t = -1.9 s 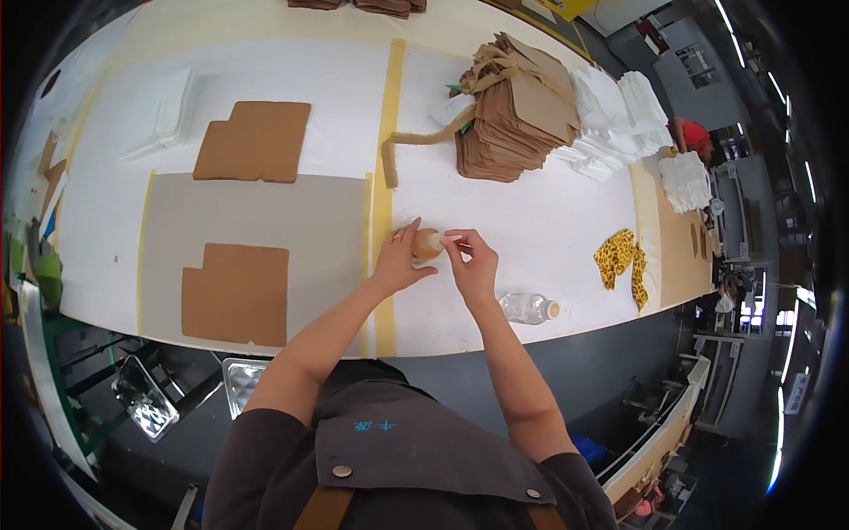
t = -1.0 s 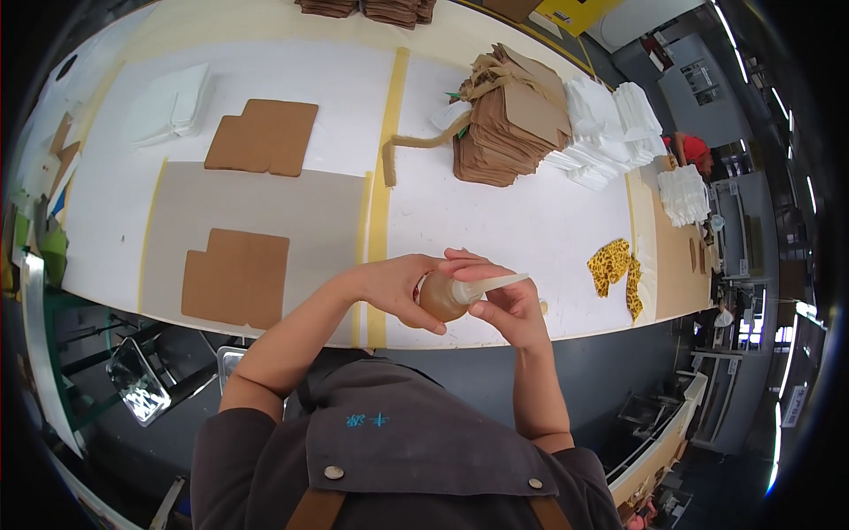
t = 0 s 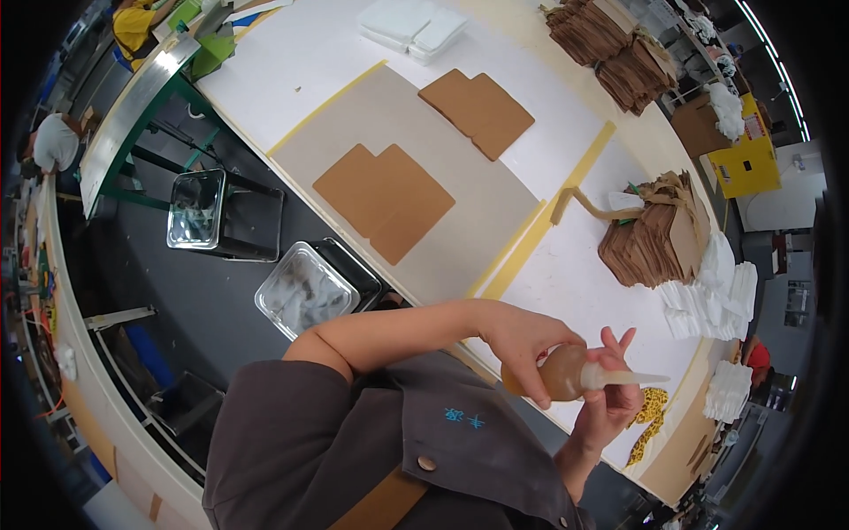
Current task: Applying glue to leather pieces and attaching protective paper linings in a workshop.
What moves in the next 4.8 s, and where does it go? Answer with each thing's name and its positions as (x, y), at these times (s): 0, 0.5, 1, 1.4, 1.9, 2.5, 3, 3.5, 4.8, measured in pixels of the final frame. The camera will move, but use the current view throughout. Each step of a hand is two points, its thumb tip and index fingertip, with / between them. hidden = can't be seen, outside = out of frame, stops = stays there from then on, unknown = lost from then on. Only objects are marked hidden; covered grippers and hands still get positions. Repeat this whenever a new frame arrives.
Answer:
amber glue squeeze bottle: (560, 374) (521, 335) (542, 281) (531, 316) (560, 319) stops
white slotted paper lining: hidden hidden hidden hidden hidden (418, 23) (416, 25) (338, 114) (377, 185)
left hand: (538, 416)/(573, 381) (514, 385)/(551, 367) (530, 343)/(552, 312) (513, 348)/(541, 277) (369, 158)/(365, 157) (403, 40)/(409, 36) (408, 9)/(407, 14) (324, 160)/(339, 154) (341, 165)/(354, 162)
right hand: (581, 393)/(600, 352) (558, 382)/(563, 346) (558, 316)/(569, 299) (507, 329)/(538, 308) (551, 313)/(579, 323) (532, 367)/(520, 363) (536, 367)/(529, 359) (355, 222)/(378, 206) (425, 220)/(430, 209)

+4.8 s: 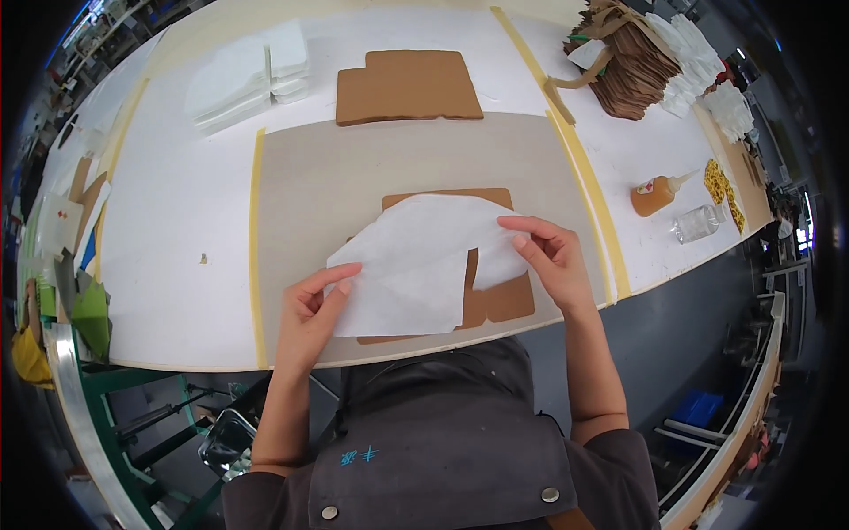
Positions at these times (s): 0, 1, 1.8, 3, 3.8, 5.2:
white slotted paper lining: (424, 262) (435, 270) stops
left hand: (352, 286)/(361, 267) (373, 314)/(374, 290) (373, 307)/(378, 284) (372, 315)/(380, 290) (373, 320)/(379, 291) (368, 325)/(369, 299)
right hand: (514, 239)/(502, 224) (510, 268)/(501, 248) (522, 282)/(505, 262) (505, 266)/(493, 247) (504, 265)/(493, 249) (532, 291)/(522, 261)

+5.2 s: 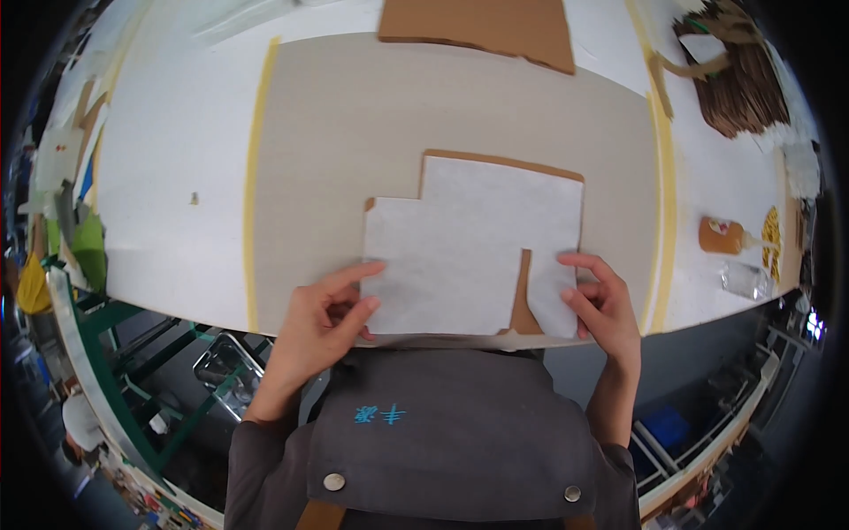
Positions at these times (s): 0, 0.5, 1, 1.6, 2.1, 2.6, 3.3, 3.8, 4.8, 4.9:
left hand: (373, 303)/(380, 269) (358, 307)/(363, 270) (472, 270)/(509, 248) (473, 250)/(492, 196) (478, 249)/(492, 192) (420, 163)/(421, 154) (410, 163)/(416, 152) (487, 271)/(504, 207) (410, 168)/(413, 154) (411, 167)/(415, 155)
right hand: (568, 298)/(568, 258) (563, 288)/(558, 253) (561, 294)/(557, 254) (553, 311)/(548, 283) (560, 298)/(554, 276) (552, 295)/(546, 271) (553, 289)/(548, 269) (560, 326)/(543, 294) (550, 316)/(541, 293) (551, 317)/(542, 296)

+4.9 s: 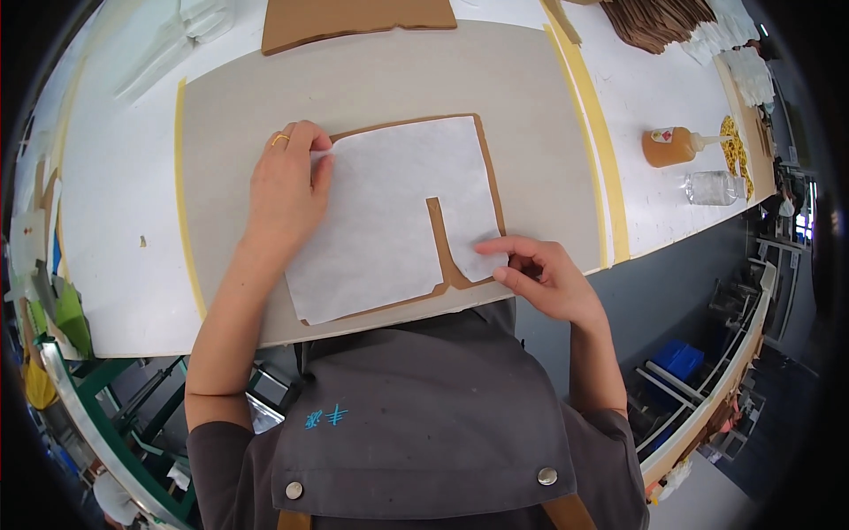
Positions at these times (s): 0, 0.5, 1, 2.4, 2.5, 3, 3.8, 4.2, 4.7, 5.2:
left hand: (323, 157)/(322, 144) (356, 187)/(359, 160) (421, 293)/(421, 285) (419, 297)/(421, 287) (420, 295)/(422, 286) (379, 218)/(381, 186) (325, 174)/(316, 168) (329, 188)/(328, 155) (413, 257)/(368, 168) (394, 270)/(349, 172)
right hand: (498, 271)/(482, 252) (501, 274)/(493, 257) (491, 274)/(493, 268) (480, 286)/(477, 276) (479, 285)/(479, 277) (482, 227)/(476, 202) (482, 148)/(489, 140) (483, 147)/(490, 119) (443, 245)/(436, 173) (438, 248)/(457, 157)

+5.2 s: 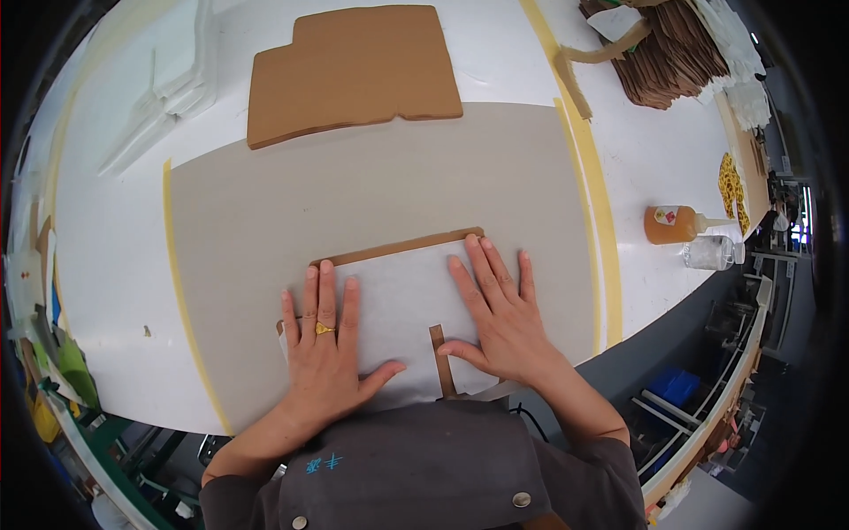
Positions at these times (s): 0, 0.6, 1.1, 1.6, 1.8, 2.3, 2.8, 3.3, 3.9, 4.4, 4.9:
white slotted paper lining: (398, 331) (398, 322) (392, 316) (398, 326) (392, 332) (382, 350) (382, 333) (377, 339) (397, 331) (402, 321) (391, 323)
left hand: (396, 366)/(349, 281) (407, 416)/(419, 360) (426, 414)/(448, 392) (403, 421)/(369, 380) (385, 422)/(355, 385) (388, 424)/(337, 383) (386, 424)/(347, 386) (364, 427)/(333, 391) (352, 421)/(328, 389) (354, 407)/(339, 377) (342, 401)/(329, 373)
right hand: (438, 349)/(457, 260) (467, 413)/(453, 358) (468, 429)/(452, 367) (361, 393)/(313, 348) (354, 409)/(313, 348) (429, 362)/(446, 270) (342, 368)/(305, 322) (368, 341)/(345, 284) (520, 224)/(512, 205) (485, 224)/(488, 216) (476, 221)/(481, 211)

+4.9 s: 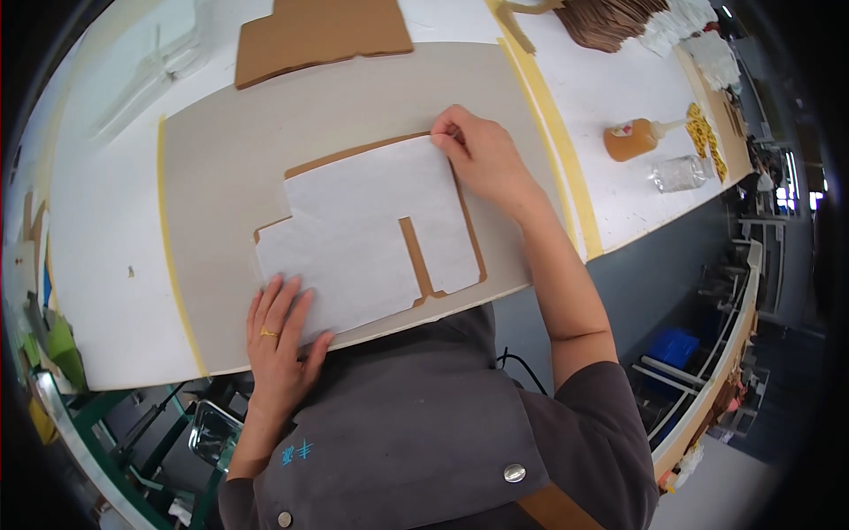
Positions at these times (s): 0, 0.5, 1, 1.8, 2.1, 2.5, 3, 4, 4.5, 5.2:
white slotted paper lining: (367, 235) (372, 236) (367, 239) (378, 236) (376, 235) (375, 237) (374, 238) (379, 236) (383, 238) (388, 235)
left hand: (322, 331)/(307, 292) (351, 328)/(333, 289) (342, 310)/(316, 259) (312, 230)/(300, 208) (308, 251)/(292, 208) (300, 261)/(306, 235) (299, 278)/(296, 246) (296, 318)/(286, 284) (432, 155)/(434, 144) (435, 147)/(435, 138)
right hand: (443, 140)/(447, 132) (451, 161)/(441, 127) (447, 195)/(430, 151) (464, 189)/(488, 125) (459, 216)/(455, 183) (460, 217)/(455, 194) (464, 219)/(458, 194) (476, 242)/(484, 195) (474, 270)/(485, 213) (474, 269)/(485, 261)

